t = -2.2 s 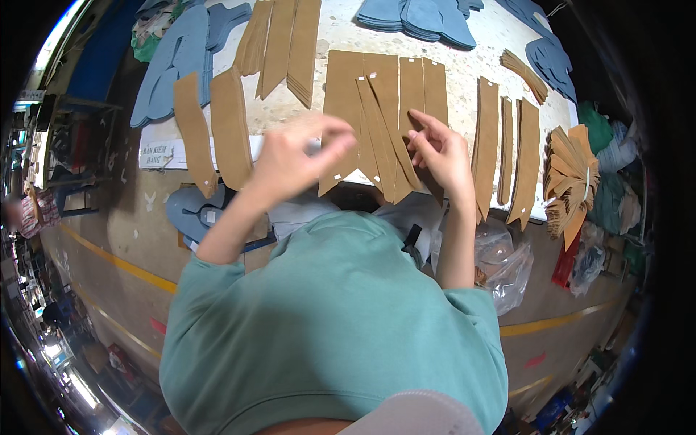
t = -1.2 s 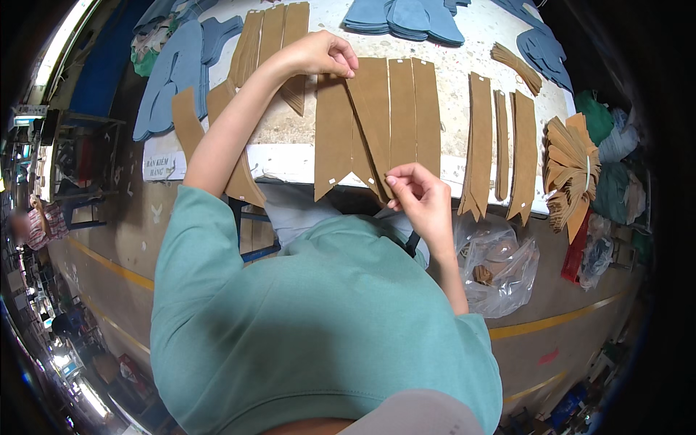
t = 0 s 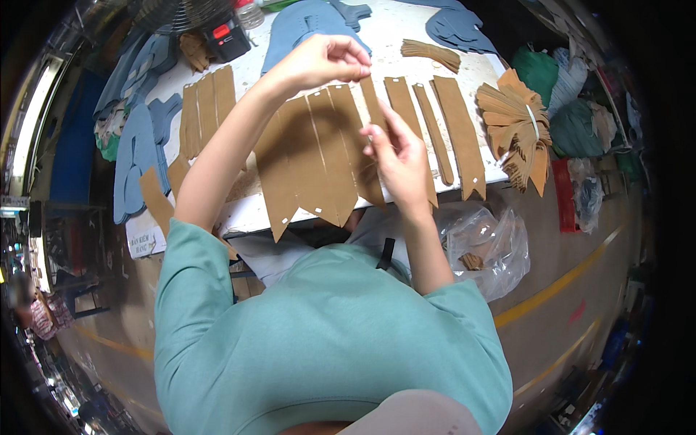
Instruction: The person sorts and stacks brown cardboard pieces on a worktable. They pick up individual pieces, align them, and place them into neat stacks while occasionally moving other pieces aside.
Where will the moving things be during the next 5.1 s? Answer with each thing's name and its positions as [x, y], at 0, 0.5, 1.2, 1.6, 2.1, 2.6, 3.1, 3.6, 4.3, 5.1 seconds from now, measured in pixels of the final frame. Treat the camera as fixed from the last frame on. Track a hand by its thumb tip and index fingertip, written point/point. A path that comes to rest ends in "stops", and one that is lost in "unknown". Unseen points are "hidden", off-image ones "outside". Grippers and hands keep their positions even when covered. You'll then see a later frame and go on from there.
narrow brown strip: [374, 107] [439, 130] stops
medium pointed brown strip: [353, 136] [353, 136] [353, 136] [353, 136] [353, 140] [333, 151] [332, 149] [403, 127] [411, 137] [411, 137]
wide pointed brown strip: [308, 152] [308, 152] [308, 152] [308, 152] [308, 152] [308, 152] [308, 152] [308, 152] [308, 152] [265, 169]
left hand: [367, 75]/[365, 69] [427, 86]/[425, 78] [414, 77]/[422, 69] [413, 100]/[433, 91] [342, 101]/[339, 84] [321, 100]/[322, 86] [317, 104]/[315, 92] [381, 70]/[377, 65] [324, 74]/[316, 70] [265, 110]/[264, 102]
right hand: [370, 131]/[376, 102] [455, 165]/[456, 157] [439, 171]/[453, 163] [440, 172]/[453, 162] [368, 190]/[372, 170] [354, 202]/[357, 194] [344, 198]/[347, 169] [422, 176]/[421, 170] [402, 203]/[402, 195] [314, 229]/[304, 220]

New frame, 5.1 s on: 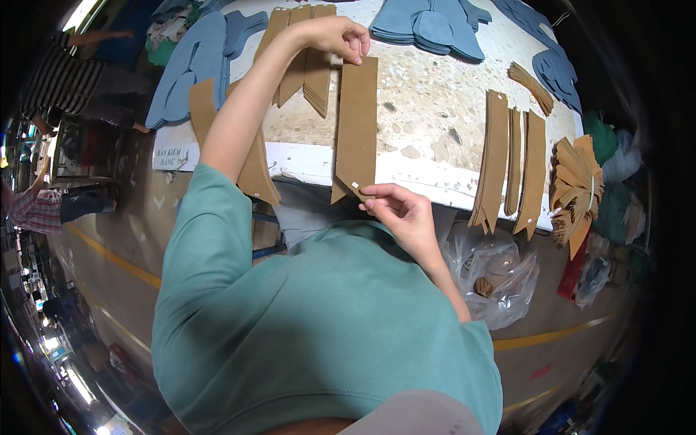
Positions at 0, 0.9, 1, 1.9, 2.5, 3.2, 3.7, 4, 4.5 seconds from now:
wide pointed brown strip: [358, 125] [350, 127] [350, 128] [538, 169] [538, 167] [533, 171] stops
wide pointed brown strip: [338, 187] [333, 192] [337, 194] [513, 222] hidden hidden hidden hidden hidden
wide pointed brown strip: [202, 109] [202, 109] [202, 109] [202, 109] [202, 109] [202, 109] [207, 135] stops
wide pointed brown strip: [254, 169] [254, 169] [254, 169] [254, 169] [254, 169] [254, 169] [254, 169] [246, 132] [247, 132]
left hand: [358, 64]/[360, 56] [328, 158]/[322, 119] [333, 167]/[326, 130] [422, 206]/[429, 202] [422, 207]/[431, 202] [229, 123]/[230, 114] [221, 149]/[204, 146] stops
right hand: [372, 203]/[366, 190] [373, 136]/[388, 98] [372, 140]/[385, 102] [537, 182]/[543, 166] [518, 197]/[543, 187] [565, 197]/[569, 196] [283, 189]/[269, 177] [269, 196]/[250, 181] [267, 199]/[255, 187]

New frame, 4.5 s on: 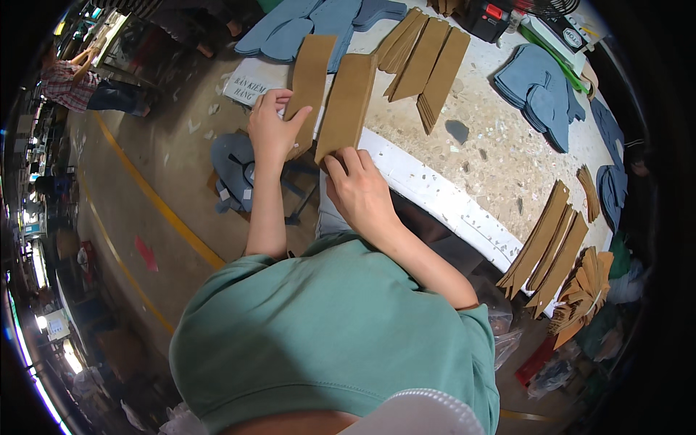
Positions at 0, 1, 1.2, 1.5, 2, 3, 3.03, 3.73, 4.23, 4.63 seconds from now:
wide pointed brown strip: [308, 87] [481, 121] [456, 141] [454, 145] [447, 152] [447, 158] stops
wide pointed brown strip: [346, 107] [547, 160] [495, 162] [481, 176] [477, 174] [499, 173] stops
medium pointed brown strip: hidden [459, 65] [459, 65] [459, 65] [459, 65] [435, 54] [436, 52] [466, 146] [489, 187] [497, 173]
medium pointed brown strip: hidden [488, 87] [488, 87] [488, 87] [488, 87] [488, 87] [488, 87] [488, 87] [469, 83] [498, 145]
left hand: [307, 109]/[290, 94] [456, 122]/[474, 94] [438, 155]/[450, 131] [427, 167]/[438, 143] [414, 177]/[427, 152] [405, 93]/[407, 80] [404, 92]/[407, 80] [446, 109]/[440, 102] [429, 93]/[425, 85] [458, 191]/[460, 183]
right hand: [336, 179]/[331, 163] [565, 186]/[572, 175] [485, 207]/[482, 197] [504, 200]/[517, 185] [475, 193]/[486, 170] [459, 171]/[460, 164] [460, 171]/[460, 164] [469, 165]/[473, 139] [486, 203]/[497, 185] [476, 174]/[484, 154]

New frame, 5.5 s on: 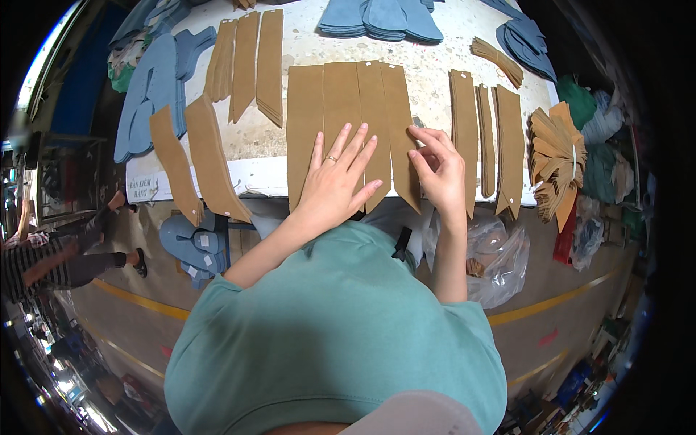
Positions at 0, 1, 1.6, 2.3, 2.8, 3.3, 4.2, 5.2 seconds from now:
medium pointed brown strip: [400, 130] [392, 99] stops
narrow brown strip: hidden [220, 56] [319, 140] [351, 134] [362, 154] stops
narrow brown strip: hidden hidden hidden [223, 59] [225, 55] [379, 118] [370, 134] [375, 152]
left hand: [377, 184]/[375, 139] [217, 71]/[208, 73] [326, 114]/[326, 112] [234, 41]/[224, 42] [247, 19]/[246, 14] [372, 91]/[373, 80] [338, 73]/[336, 71] [346, 102]/[344, 86]
right hand: [414, 152]/[412, 128] [376, 134]/[373, 117] [337, 114]/[332, 105] [370, 160]/[363, 138] [433, 129]/[430, 116] [382, 155]/[373, 138] [383, 189]/[390, 161] [387, 138]/[390, 123]

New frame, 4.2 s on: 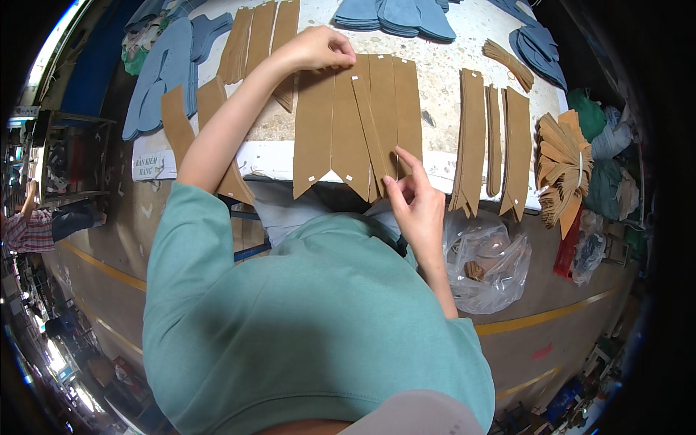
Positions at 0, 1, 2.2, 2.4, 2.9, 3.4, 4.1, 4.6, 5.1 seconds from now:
medium pointed brown strip: [409, 120] [409, 120] [409, 120] [409, 120] [408, 129] [384, 128] [414, 123] [469, 139] [472, 139]
narrow brown strip: [368, 133] [371, 141] [491, 136] [494, 140] stops
narrow brown strip: [378, 125] [382, 143] hidden hidden hidden hidden hidden hidden hidden
left hand: [351, 65]/[349, 63] [357, 93]/[356, 78] [488, 86]/[488, 73] [468, 49]/[463, 41] [396, 75]/[391, 59] [378, 58]/[377, 50] [412, 55]/[410, 49] [467, 73]/[465, 66] [372, 34]/[366, 29]
right hand: [388, 180]/[397, 153] [395, 130]/[399, 116] [496, 178]/[504, 174] [487, 182]/[500, 179] [417, 188]/[428, 164] [398, 181]/[407, 152] [420, 187]/[417, 175] [469, 195]/[469, 184] [421, 208]/[419, 193]

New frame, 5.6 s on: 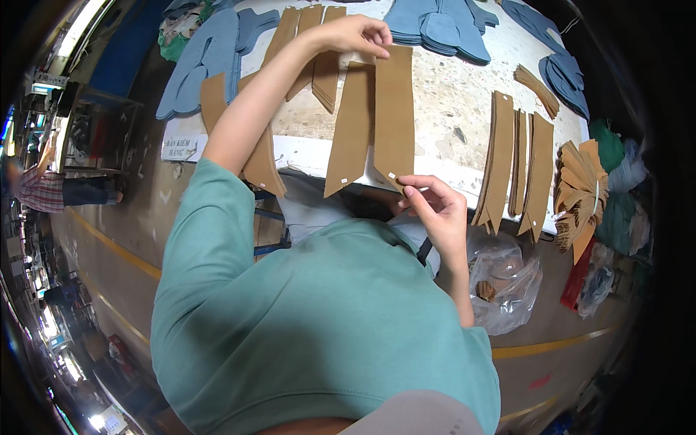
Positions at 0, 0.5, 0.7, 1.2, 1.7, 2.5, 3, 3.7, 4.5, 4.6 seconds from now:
wide pointed brown strip: [351, 128] [351, 128] [351, 128] [344, 190] [429, 207] [516, 228] hidden hidden hidden hidden
wide pointed brown strip: [394, 117] [354, 127] [353, 126] [356, 124] [372, 116] [542, 172] [541, 163] [519, 167] stops
wide pointed brown strip: [212, 100] [212, 100] [212, 100] [212, 100] [212, 100] [212, 100] [212, 100] [211, 130] [181, 159] [181, 164]
wide pointed brown strip: [262, 161] [262, 161] [262, 161] [262, 161] [262, 161] [262, 161] [262, 161] [261, 126] [295, 141] [342, 149]
left hand: [384, 60]/[382, 50] [360, 68]/[357, 60] [361, 60]/[359, 50] [340, 152]/[337, 122] [347, 156]/[352, 140] [402, 178]/[410, 175] [228, 116]/[232, 111] [228, 147]/[212, 145] [190, 146]/[196, 134] [199, 144]/[211, 135]
right hand: [405, 190]/[399, 179] [360, 198]/[354, 186] [358, 199]/[354, 184] [375, 143]/[384, 115] [388, 134]/[383, 105] [544, 184]/[550, 167] [527, 197]/[551, 182] [278, 186]/[268, 173] [305, 138]/[306, 128] [342, 118]/[344, 107]

